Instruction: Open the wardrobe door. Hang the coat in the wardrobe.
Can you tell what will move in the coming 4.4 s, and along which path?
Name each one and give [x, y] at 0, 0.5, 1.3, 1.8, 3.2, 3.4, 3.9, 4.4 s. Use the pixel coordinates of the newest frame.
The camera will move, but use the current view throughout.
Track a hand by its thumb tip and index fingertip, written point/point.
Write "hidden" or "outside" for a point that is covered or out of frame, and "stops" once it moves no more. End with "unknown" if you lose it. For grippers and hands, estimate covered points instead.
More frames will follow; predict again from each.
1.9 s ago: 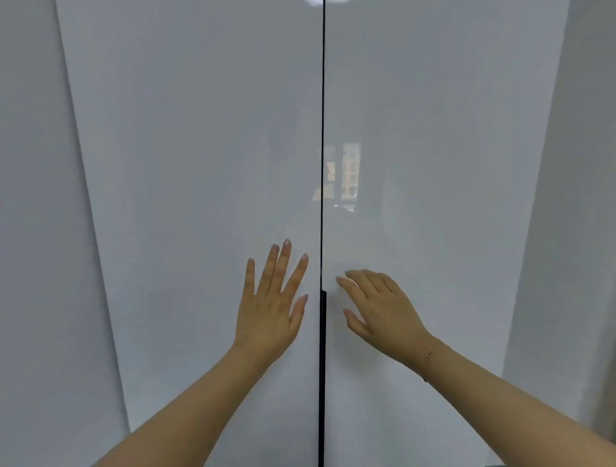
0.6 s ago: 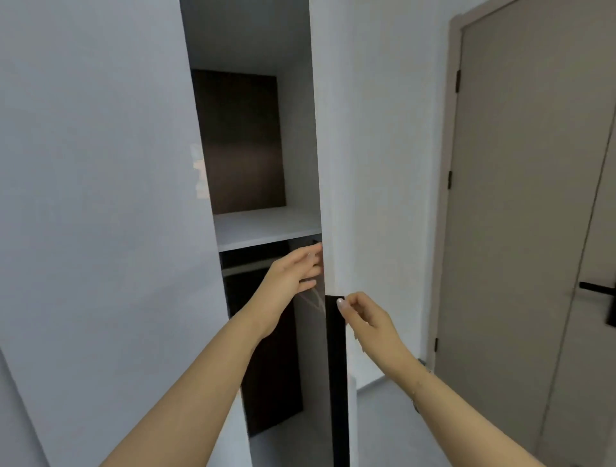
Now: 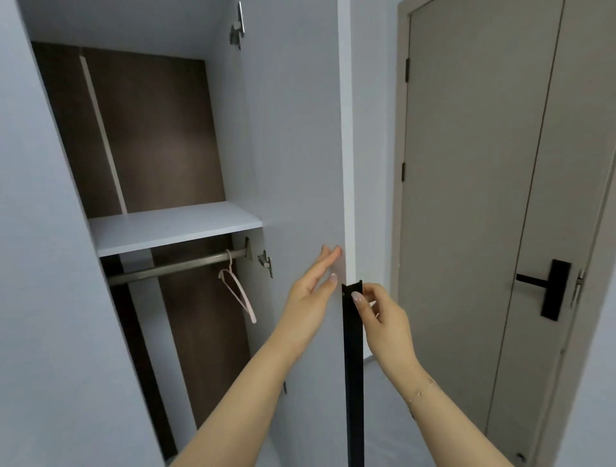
white wardrobe door with black handle: [310, 231] [288, 334] stops
plain white wardrobe door: [48, 279] [48, 279] outside outside outside stops
left hand: [335, 276]/[343, 245] [213, 292]/[210, 263] outside outside unknown
right hand: [356, 292]/[352, 293] [254, 298]/[246, 283] [92, 265]/[81, 278] outside unknown

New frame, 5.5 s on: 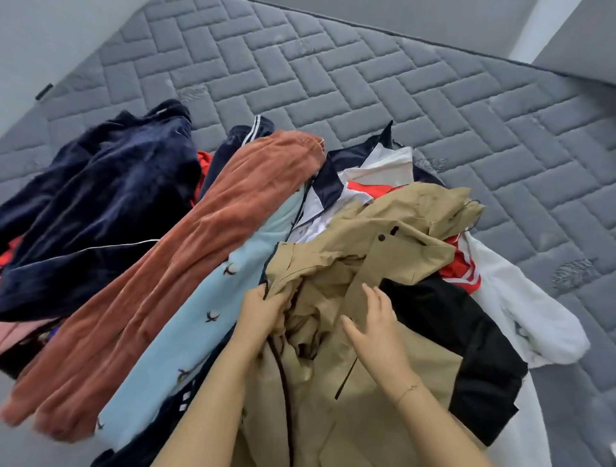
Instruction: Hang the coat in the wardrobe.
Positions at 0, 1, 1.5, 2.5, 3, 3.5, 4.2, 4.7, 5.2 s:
khaki and black coat: [361, 337] outside hidden hidden hidden hidden hidden hidden hidden

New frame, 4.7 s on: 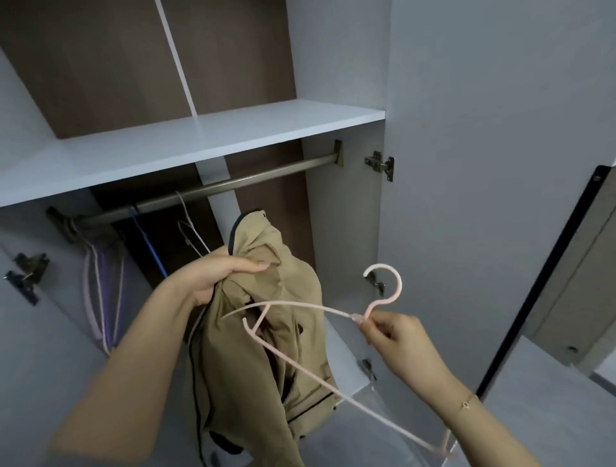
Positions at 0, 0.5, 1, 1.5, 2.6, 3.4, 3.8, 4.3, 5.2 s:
khaki and black coat: [265, 351] [284, 433] [343, 395] [342, 363] [279, 369] [318, 343] [311, 332] [255, 215] [242, 110]
pink plastic hanger: [346, 342] [308, 358] [359, 311] [329, 263] [248, 286] [289, 229] [284, 225] [225, 115] [222, 60]
left hand: [267, 271]/[274, 260] [289, 325]/[289, 311] [280, 366]/[233, 309] [329, 246]/[330, 253] [219, 279]/[218, 287] [277, 232]/[270, 240] [252, 224]/[248, 220] [175, 58]/[181, 57] [188, 33]/[191, 34]
right hand: [356, 316]/[381, 343] [322, 354]/[356, 381] [381, 298]/[400, 330] [388, 244]/[380, 271] [351, 231]/[338, 229] [319, 271]/[309, 284] [362, 209]/[371, 218] [271, 42]/[292, 49] [265, 29]/[267, 23]

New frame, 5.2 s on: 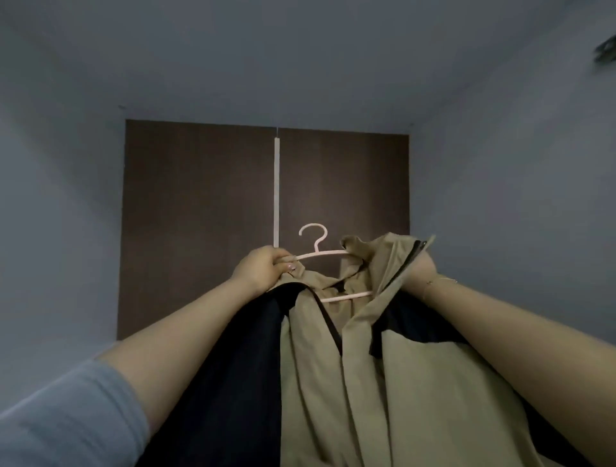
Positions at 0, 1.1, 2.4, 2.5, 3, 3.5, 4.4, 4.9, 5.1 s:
khaki and black coat: [337, 371] outside outside outside outside outside outside outside outside
pink plastic hanger: [325, 268] [348, 343] hidden hidden hidden hidden hidden hidden hidden
left hand: [291, 265]/[295, 265] [344, 377]/[343, 369] unknown
right hand: [392, 270]/[394, 261] [386, 349]/[403, 365] unknown

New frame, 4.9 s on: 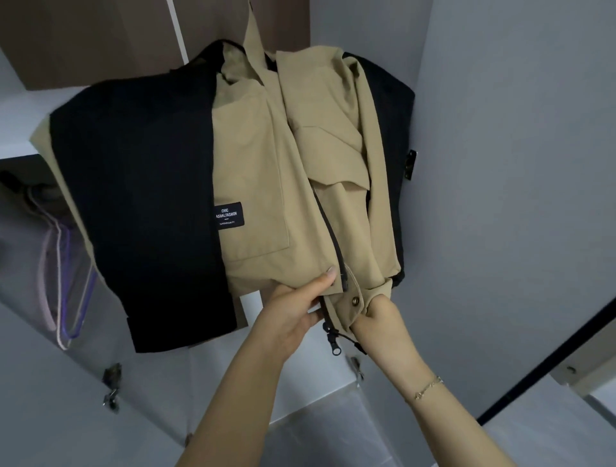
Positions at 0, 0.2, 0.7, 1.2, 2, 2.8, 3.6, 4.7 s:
khaki and black coat: [245, 193] [243, 190] [244, 182] [245, 181] [245, 183] [246, 173] [245, 170] [252, 182]
left hand: [336, 275]/[333, 268] [329, 274]/[317, 266] [294, 278]/[290, 281] [295, 277]/[295, 268] [309, 273]/[311, 277] [313, 302]/[316, 295] [305, 268]/[308, 269] [321, 260]/[331, 257]
right hand: [345, 307]/[363, 326] [348, 299]/[327, 308] [341, 291]/[349, 303] [328, 288]/[321, 281] [328, 285]/[328, 276] [318, 281]/[329, 299] [328, 283]/[326, 291] [346, 276]/[339, 281]

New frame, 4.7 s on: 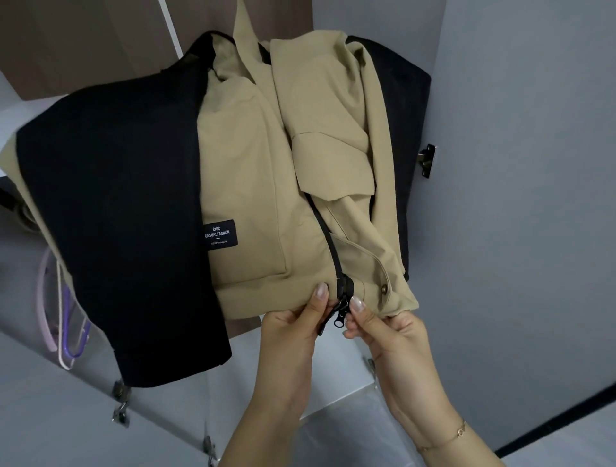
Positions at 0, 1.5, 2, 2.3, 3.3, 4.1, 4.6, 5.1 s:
khaki and black coat: [241, 197] [240, 202] [228, 201] [230, 202] [225, 198] [239, 198] [232, 165] [246, 170]
left hand: [324, 287]/[337, 281] [320, 331]/[320, 337] [292, 311]/[304, 314] [302, 328]/[313, 320] [300, 235]/[263, 240] [288, 214]/[259, 223] [297, 148]/[274, 165] [250, 118]/[245, 136]
right hand: [354, 306]/[346, 310] [332, 341]/[331, 364] [309, 285]/[313, 297] [308, 300]/[313, 315] [285, 165]/[284, 183] [280, 109]/[307, 102] [276, 58]/[293, 42] [238, 9]/[254, 6]

